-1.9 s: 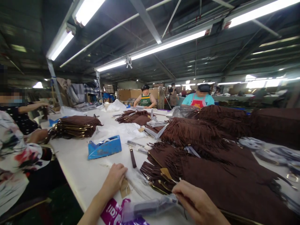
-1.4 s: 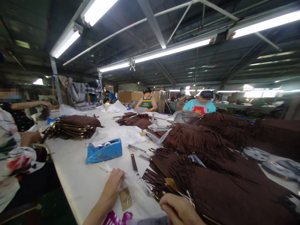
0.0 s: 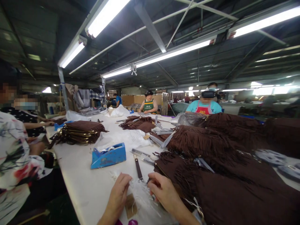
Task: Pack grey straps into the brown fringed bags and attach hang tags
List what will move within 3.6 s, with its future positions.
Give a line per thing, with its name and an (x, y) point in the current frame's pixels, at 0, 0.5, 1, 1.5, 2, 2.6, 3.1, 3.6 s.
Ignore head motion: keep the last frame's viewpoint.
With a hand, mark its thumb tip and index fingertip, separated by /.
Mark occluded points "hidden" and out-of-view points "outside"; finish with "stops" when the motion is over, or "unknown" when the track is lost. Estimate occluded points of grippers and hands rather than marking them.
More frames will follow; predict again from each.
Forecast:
brown fringed zipper bag: (234, 197) (234, 197) (234, 197) (234, 197) (234, 197) (237, 202) (256, 209) (235, 196)
thin brown string: hidden hidden (149, 182) (230, 200) outside outside hidden hidden
left hand: (128, 183)/(133, 182) (127, 183)/(133, 181) (128, 182)/(133, 183) (136, 189)/(140, 176) unknown
right hand: (151, 185)/(146, 180) (146, 186)/(141, 186) (160, 188)/(151, 182) outside/(259, 221) unknown

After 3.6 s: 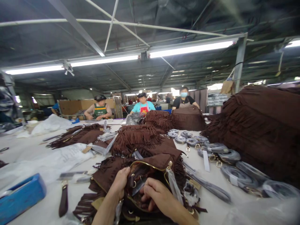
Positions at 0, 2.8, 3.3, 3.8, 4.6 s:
brown fringed zipper bag: (150, 175) (166, 163) (167, 168) (167, 177) (164, 174)
coiled grey strap with gold clasps: (237, 177) (252, 172) (204, 145) (132, 169) (130, 172)
left hand: (133, 166)/(132, 172) (233, 177)/(241, 175) (201, 155)/(201, 155) (131, 181)/(131, 171) (130, 181)/(134, 180)

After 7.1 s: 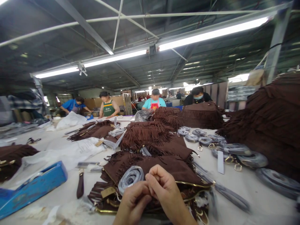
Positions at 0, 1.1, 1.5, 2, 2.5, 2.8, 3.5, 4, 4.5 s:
brown fringed zipper bag: (171, 174) (171, 174) (171, 174) (171, 174) (171, 174) (171, 174) (171, 174) (153, 178) (157, 177)
coiled grey strap with gold clasps: (131, 180) (130, 178) (129, 178) (129, 179) (129, 179) (130, 179) (133, 187) (158, 206) (174, 220)
thin brown string: (147, 181) (145, 183) (143, 185) (142, 188) (143, 188) (143, 187) hidden hidden hidden
left hand: (151, 194)/(151, 204) (145, 185)/(145, 195) (141, 182)/(142, 182) (143, 187)/(141, 190) (143, 189)/(142, 192) (145, 191)/(143, 193) (123, 183)/(126, 170) (127, 180)/(134, 169) (144, 172)/(146, 180)
right hand: (147, 174)/(151, 184) (146, 177)/(145, 183) (144, 179)/(145, 183) (144, 186)/(143, 192) (144, 187)/(143, 194) (145, 188)/(145, 199) (155, 176)/(153, 170) (164, 198)/(170, 206) (182, 217)/outside

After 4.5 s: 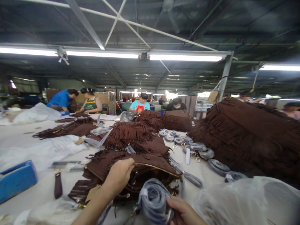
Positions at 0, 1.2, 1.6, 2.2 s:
brown fringed zipper bag: (143, 169) (140, 175) (141, 175) (135, 174)
left hand: (132, 165)/(134, 172) (162, 216)/(170, 220) (184, 192)/(178, 183) (164, 180)/(164, 174)
right hand: (161, 195)/(161, 204) (183, 185)/(172, 178) (181, 181)/(181, 179) (177, 163)/(178, 167)

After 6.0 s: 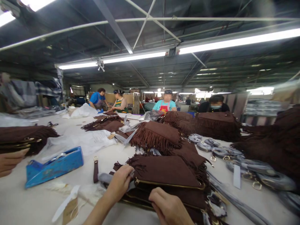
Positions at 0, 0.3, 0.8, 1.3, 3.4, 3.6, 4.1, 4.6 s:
brown fringed zipper bag: (164, 172) (166, 173) (166, 174) (162, 171) (164, 177) (164, 176) (168, 177) (168, 177)
plastic-wrapped wrist strap: (106, 179) (110, 179) (116, 181) (111, 184) hidden hidden hidden hidden
small clear plastic sleeve: hidden hidden hidden hidden hidden hidden (217, 223) (207, 210)
left hand: (131, 176)/(135, 178) (135, 184)/(138, 185) (139, 194)/(144, 191) (137, 190)/(140, 187) unknown
right hand: (155, 199)/(150, 204) (142, 195)/(134, 188) (148, 202)/(143, 198) (192, 180)/(191, 179) (228, 203)/(218, 196) (226, 207)/(221, 201) (221, 215)/(215, 216) outside/(211, 224)

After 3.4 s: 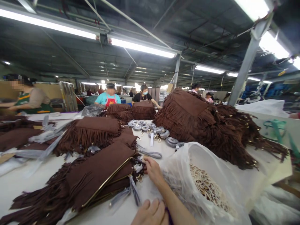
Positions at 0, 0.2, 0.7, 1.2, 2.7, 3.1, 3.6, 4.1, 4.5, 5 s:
small clear plastic sleeve: hidden hidden (134, 180) (129, 176) (148, 163) (145, 165) (146, 163) (146, 163) (144, 163) (140, 165)
right hand: (144, 161)/(141, 160) (143, 164)/(141, 163) (137, 172)/(133, 176) (139, 179)/(131, 183) (152, 165)/(151, 167) (149, 167)/(146, 168) (149, 162)/(146, 167) (147, 162)/(144, 167) (147, 164)/(144, 169) (143, 166)/(138, 167)

